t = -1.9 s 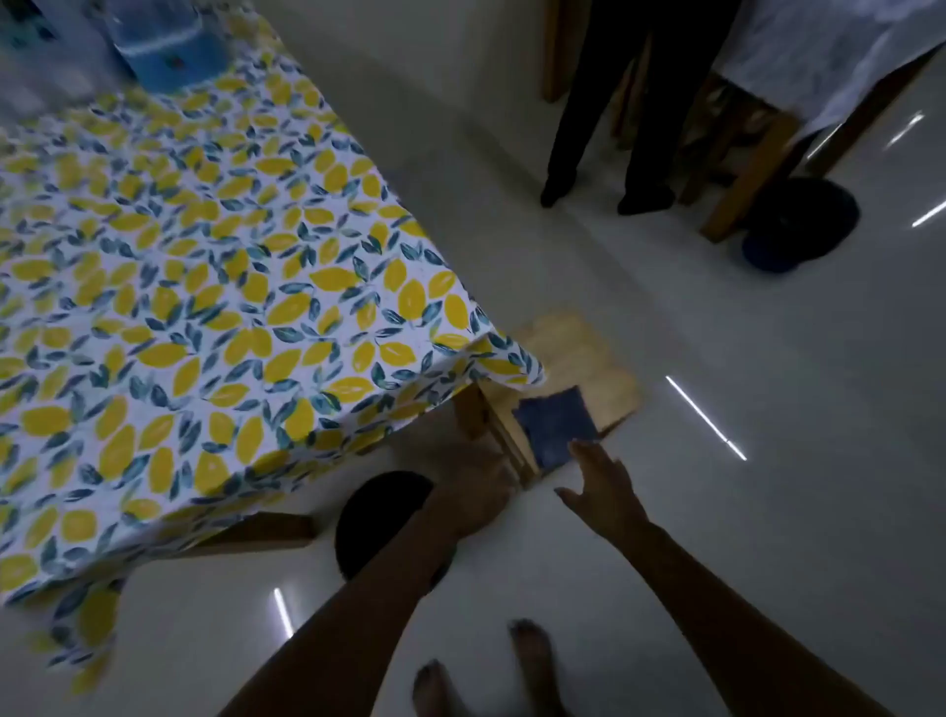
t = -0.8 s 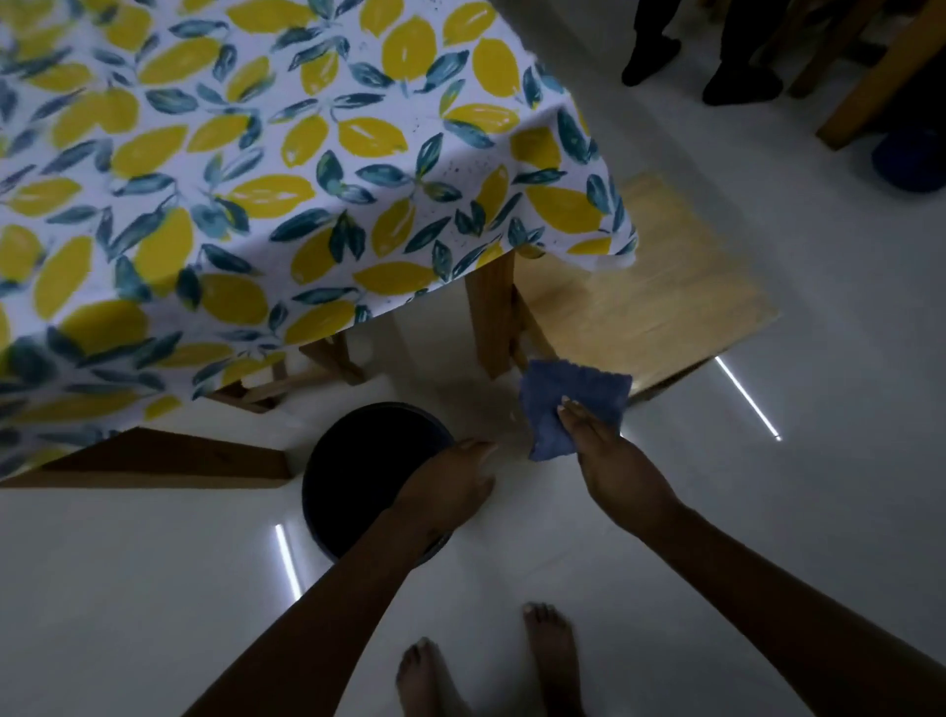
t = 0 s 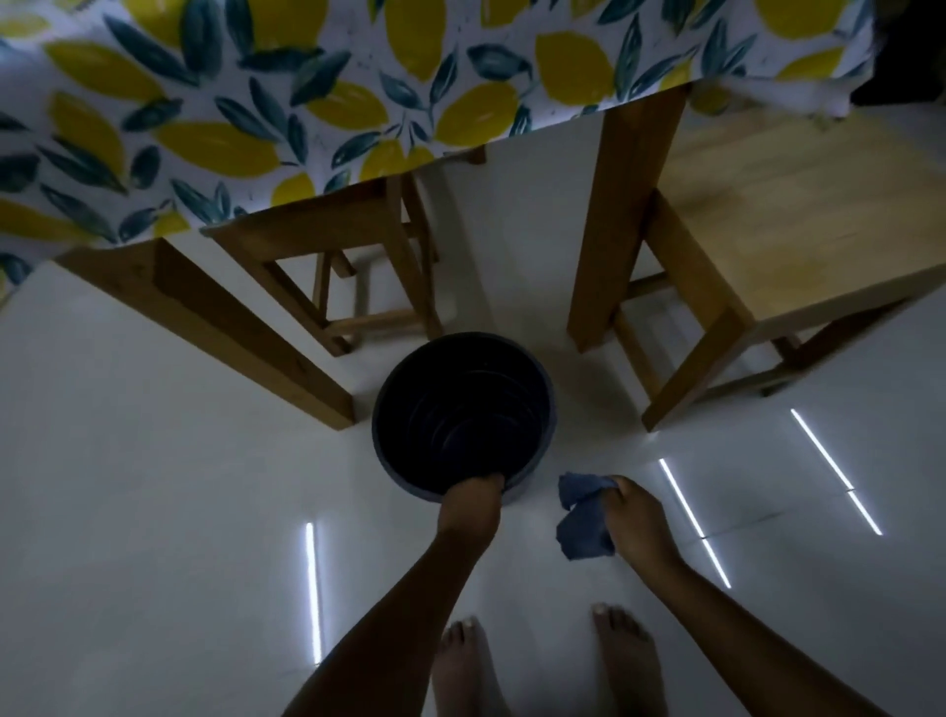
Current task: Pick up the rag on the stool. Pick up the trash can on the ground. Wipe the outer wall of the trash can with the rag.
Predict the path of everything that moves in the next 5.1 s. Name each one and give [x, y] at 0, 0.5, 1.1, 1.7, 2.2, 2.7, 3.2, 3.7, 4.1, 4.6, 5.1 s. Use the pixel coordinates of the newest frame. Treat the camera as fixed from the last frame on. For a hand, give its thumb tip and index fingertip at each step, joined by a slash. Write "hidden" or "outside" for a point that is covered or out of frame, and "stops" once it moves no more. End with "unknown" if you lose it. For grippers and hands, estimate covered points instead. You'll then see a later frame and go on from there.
blue rag: [585, 516] [547, 430] [533, 492] [532, 486] [551, 504] [530, 498] [537, 471] [541, 487] [541, 494] [545, 474] [544, 486]
black plastic trash can: [463, 418] [510, 510] [490, 514] [492, 509] [495, 509] [493, 509] [498, 500] [500, 494] [503, 494] [510, 488] [511, 494]
left hand: [486, 508]/[490, 500] [473, 456]/[468, 463] [458, 448]/[456, 458] [456, 446]/[459, 450] [454, 446]/[458, 447] [453, 445]/[458, 446] [464, 432]/[468, 426] [459, 434]/[464, 451] [461, 432]/[463, 447] [474, 419]/[476, 431] [475, 425]/[476, 439]
right hand: [609, 497]/[597, 502] [563, 423]/[538, 405] [534, 538]/[532, 485] [506, 484]/[507, 447] [519, 497]/[520, 466] [493, 507]/[490, 471] [510, 459]/[510, 426] [511, 499]/[505, 464] [508, 512]/[498, 477] [512, 467]/[507, 434] [508, 493]/[500, 460]

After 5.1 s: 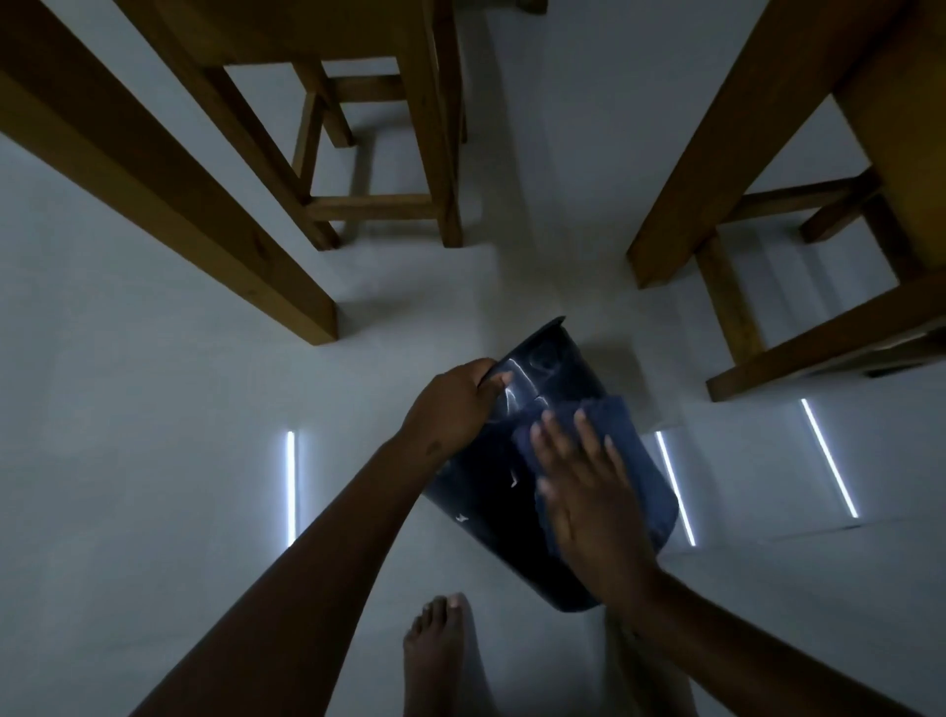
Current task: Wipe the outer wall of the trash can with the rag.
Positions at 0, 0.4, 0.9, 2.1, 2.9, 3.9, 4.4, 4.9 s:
blue rag: [600, 470] [612, 460] [593, 462] [601, 464] [597, 474] [589, 450] [617, 439] [609, 470]
left hand: [509, 367]/[506, 387] [497, 377]/[503, 371] [500, 363]/[508, 363] [517, 378]/[519, 352] [514, 367]/[517, 347] [514, 369]/[521, 356] [533, 355]/[532, 351] [527, 360]/[526, 361]
right hand: [545, 472]/[537, 423] [564, 458]/[558, 409] [541, 497]/[522, 446] [556, 486]/[545, 437] [537, 524]/[519, 467] [553, 454]/[543, 403] [581, 417]/[592, 371] [547, 478]/[563, 419]

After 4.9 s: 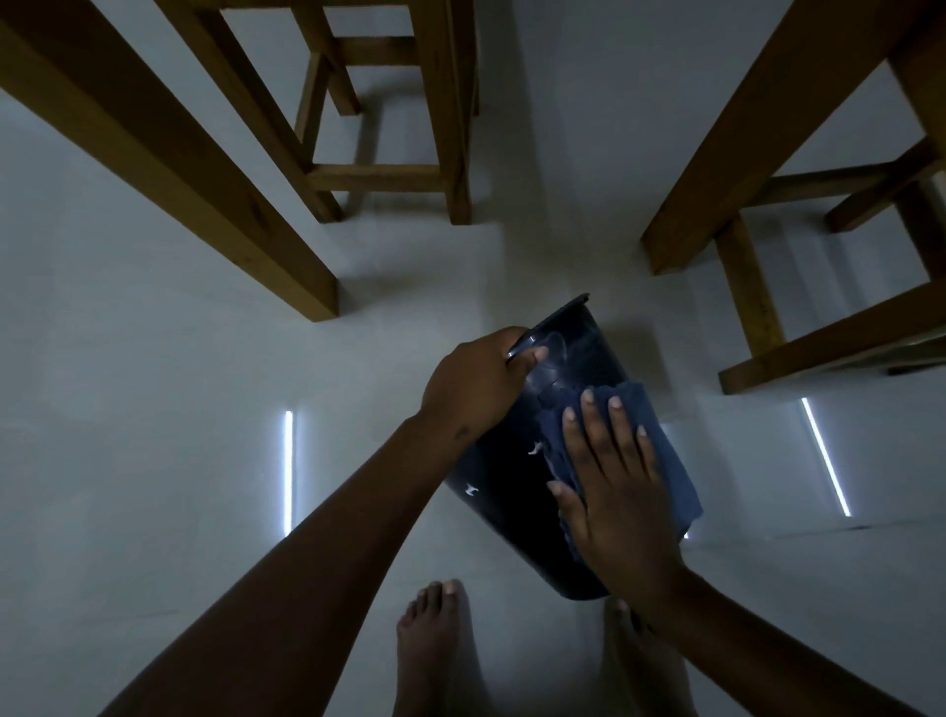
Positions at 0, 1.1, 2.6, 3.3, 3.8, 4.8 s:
blue rag: [621, 461] [627, 456] [646, 437] [641, 437] [628, 443] [633, 458]
black plastic trash can: [559, 449] [582, 451] [575, 452] [583, 447] [581, 446] [561, 468]
left hand: [539, 342]/[537, 344] [549, 346]/[560, 349] [536, 359]/[546, 338] [550, 342]/[562, 329] [551, 339]/[561, 331] [540, 350]/[547, 346]
right hand: [555, 467]/[573, 407] [574, 455]/[571, 401] [622, 403]/[627, 357] [592, 417]/[590, 365] [585, 433]/[580, 378] [592, 442]/[598, 389]

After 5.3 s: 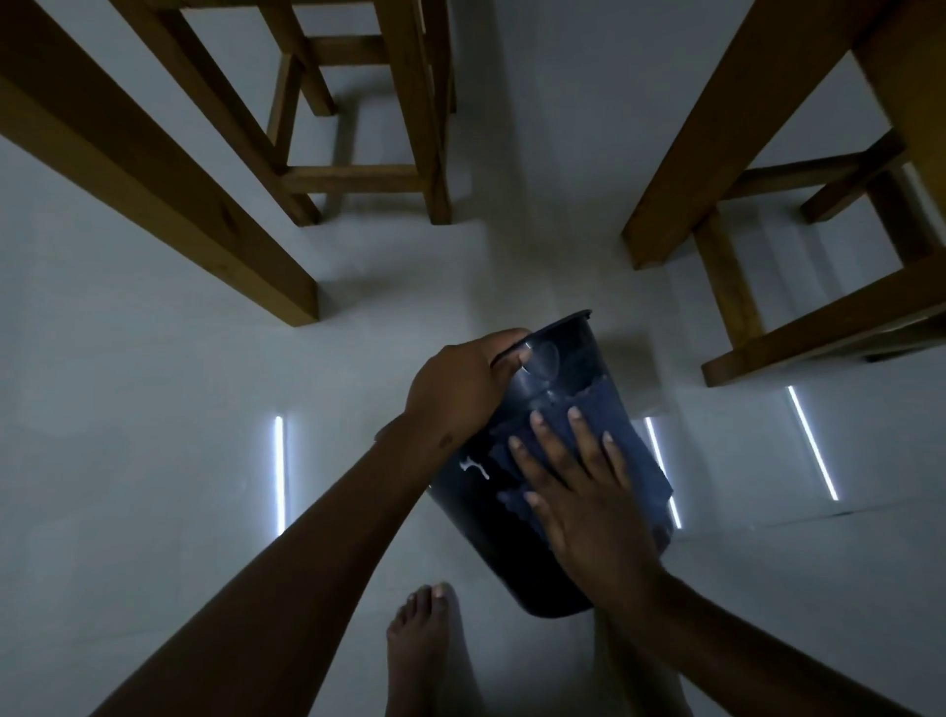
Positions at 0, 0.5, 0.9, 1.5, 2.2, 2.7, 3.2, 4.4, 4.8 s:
blue rag: [588, 458] [597, 447] [611, 465] [626, 457] [639, 437] [617, 458] [603, 463] [603, 462] [614, 454]
black plastic trash can: [538, 466] [544, 465] [547, 463] [561, 457] [569, 451] [556, 457] [555, 463] [566, 458] [568, 453]
left hand: [525, 343]/[533, 335] [531, 340]/[542, 332] [522, 354]/[533, 341] [528, 356]/[529, 355] [518, 369]/[520, 369] [526, 350]/[535, 343] [534, 349]/[542, 337] [530, 353]/[543, 357] [539, 346]/[547, 355]
right hand: [535, 486]/[521, 432] [563, 430]/[562, 376] [575, 447]/[573, 394] [589, 436]/[591, 386] [600, 415]/[604, 363] [576, 448]/[573, 394] [549, 486]/[535, 435] [550, 494]/[534, 438] [564, 469]/[549, 421]

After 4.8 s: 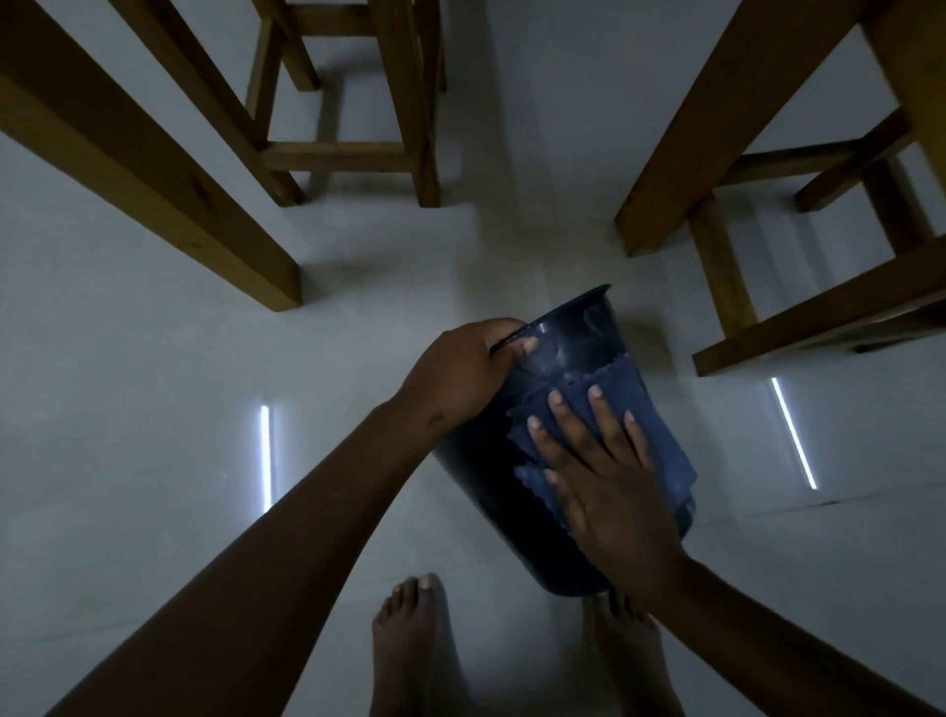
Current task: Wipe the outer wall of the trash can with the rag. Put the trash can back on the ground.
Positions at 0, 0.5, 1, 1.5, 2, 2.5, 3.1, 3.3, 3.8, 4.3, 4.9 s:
blue rag: [606, 444] [593, 445] [591, 431] [603, 431] [611, 420] [612, 408] [623, 415] [588, 433] [592, 416] [648, 407] [755, 451]
black plastic trash can: [559, 442] [550, 440] [549, 437] [559, 427] [560, 427] [557, 432] [556, 435] [548, 438] [535, 439] [453, 318] [477, 361]
left hand: [530, 331]/[539, 341] [525, 334]/[542, 324] [526, 327]/[543, 320] [503, 360]/[499, 373] [524, 334]/[525, 346] [517, 335]/[517, 347] [508, 342]/[507, 355] [495, 350]/[496, 363] [495, 354]/[498, 367] [469, 437]/[477, 441] [590, 448]/[572, 398]
right hand: [554, 459]/[540, 410] [540, 483]/[514, 428] [545, 449]/[523, 400] [562, 450]/[552, 389] [566, 408]/[578, 349] [575, 372]/[581, 324] [580, 371]/[590, 331] [525, 449]/[543, 378] [590, 396]/[585, 353] [675, 359]/[659, 312] [798, 384]/[783, 328]

